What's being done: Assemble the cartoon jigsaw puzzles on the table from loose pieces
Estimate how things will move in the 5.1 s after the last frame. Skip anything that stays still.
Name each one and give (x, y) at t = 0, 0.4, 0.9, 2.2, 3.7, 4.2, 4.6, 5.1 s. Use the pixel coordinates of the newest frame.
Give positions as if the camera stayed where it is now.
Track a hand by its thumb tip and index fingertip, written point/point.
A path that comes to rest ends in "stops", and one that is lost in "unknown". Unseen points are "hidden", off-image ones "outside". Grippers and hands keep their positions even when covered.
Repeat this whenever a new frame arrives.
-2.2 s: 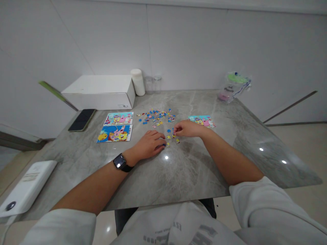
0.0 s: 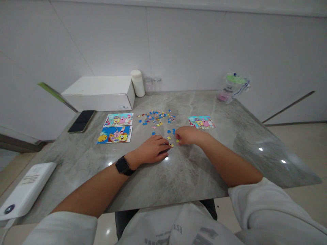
yellow puzzle piece: (169, 138) (169, 138) (169, 138) (172, 134) (177, 142) stops
left hand: (168, 155)/(172, 149) (170, 159)/(174, 150) (171, 160)/(174, 150) (167, 151)/(167, 149) (171, 162)/(176, 156) (171, 161)/(175, 157) (169, 155)/(171, 152) (150, 129)/(151, 125)
right hand: (180, 144)/(178, 140) (177, 146)/(176, 143) (179, 148)/(176, 142) (174, 138)/(172, 137) (178, 140)/(173, 140) (178, 136)/(174, 136) (178, 115)/(175, 114) (177, 120)/(174, 118)

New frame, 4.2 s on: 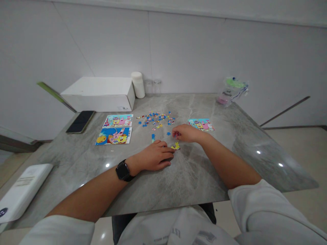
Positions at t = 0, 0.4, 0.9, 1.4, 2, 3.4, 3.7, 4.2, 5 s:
left hand: (171, 164)/(175, 160) (169, 158)/(171, 155) (149, 131)/(151, 127) (154, 133)/(153, 130) (153, 133)/(153, 130) (150, 130)/(152, 126) stops
right hand: (178, 138)/(173, 138) (178, 118)/(176, 117) (177, 122)/(174, 120) (176, 124)/(174, 123) (174, 123)/(173, 119) (170, 115)/(168, 114) (173, 117)/(171, 116) (171, 117)/(166, 117) (170, 117)/(169, 116)

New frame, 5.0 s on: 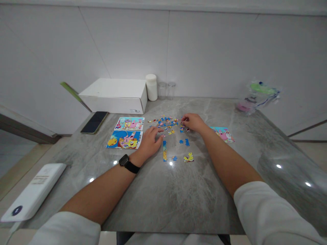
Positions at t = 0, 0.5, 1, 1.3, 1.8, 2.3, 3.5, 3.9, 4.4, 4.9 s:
blue and pink puzzle piece: (181, 121) (176, 122) (170, 140) (170, 140) (170, 138) (169, 138) (170, 138) (170, 138) (174, 133) (171, 141)
left hand: (163, 136)/(164, 131) (166, 138)/(167, 133) (169, 141)/(168, 140) (168, 141)/(168, 142) (168, 138)/(166, 140) (167, 137)/(165, 140) (168, 138)/(167, 140) (167, 138)/(167, 139) (168, 139)/(167, 141) (169, 140)/(168, 141)
right hand: (183, 123)/(182, 122) (176, 126)/(176, 127) (171, 140)/(171, 141) (171, 142)/(170, 143) (169, 138)/(172, 139) (169, 138)/(171, 139) (171, 137)/(172, 140) (171, 136)/(172, 140) (173, 133)/(174, 134) (170, 142)/(172, 143)

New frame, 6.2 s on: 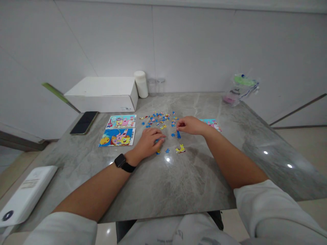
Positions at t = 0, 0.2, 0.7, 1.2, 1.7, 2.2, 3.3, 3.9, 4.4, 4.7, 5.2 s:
left hand: (163, 140)/(166, 138) (164, 141)/(167, 139) (170, 137)/(172, 138) (174, 143)/(175, 142) (170, 139)/(169, 141) (169, 138)/(168, 140) (169, 137)/(168, 139) (182, 152)/(183, 144) stops

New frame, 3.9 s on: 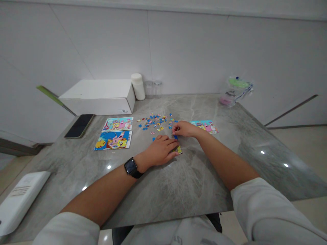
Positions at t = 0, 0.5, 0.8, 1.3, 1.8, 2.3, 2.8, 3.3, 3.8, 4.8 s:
left hand: (179, 154)/(180, 146) (178, 153)/(179, 145) (178, 152)/(179, 145) (179, 153)/(179, 146) (179, 154)/(179, 146) (179, 154)/(179, 147) (179, 154)/(179, 147) (178, 154)/(179, 147) (178, 154)/(179, 147) (134, 116)/(134, 114)
right hand: (174, 134)/(173, 135) (173, 135)/(172, 137) (173, 135)/(172, 136) (172, 135)/(172, 135) (172, 135)/(172, 135) (172, 134)/(172, 135) (172, 136)/(171, 135) (173, 135)/(171, 135) (175, 136)/(172, 135) (176, 120)/(174, 119)

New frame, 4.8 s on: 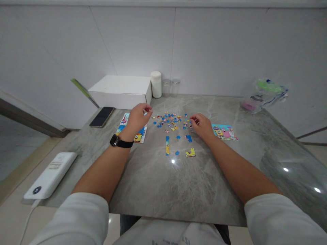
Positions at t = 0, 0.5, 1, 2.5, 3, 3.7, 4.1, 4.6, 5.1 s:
blue and yellow puzzle piece: hidden hidden hidden (180, 119) (195, 122) (194, 140) (193, 144) stops
left hand: (151, 112)/(151, 111) (162, 128)/(163, 126) (166, 131)/(166, 129) (169, 124)/(170, 123) (189, 143)/(192, 141) (193, 167)/(196, 158) (193, 166)/(195, 157) stops
right hand: (192, 120)/(190, 119) (183, 127)/(180, 127) (183, 127)/(181, 126) (182, 121)/(181, 120) (194, 123)/(194, 122) (196, 140)/(193, 141) (195, 144)/(193, 144) (193, 143)/(191, 143) (194, 142)/(189, 142)

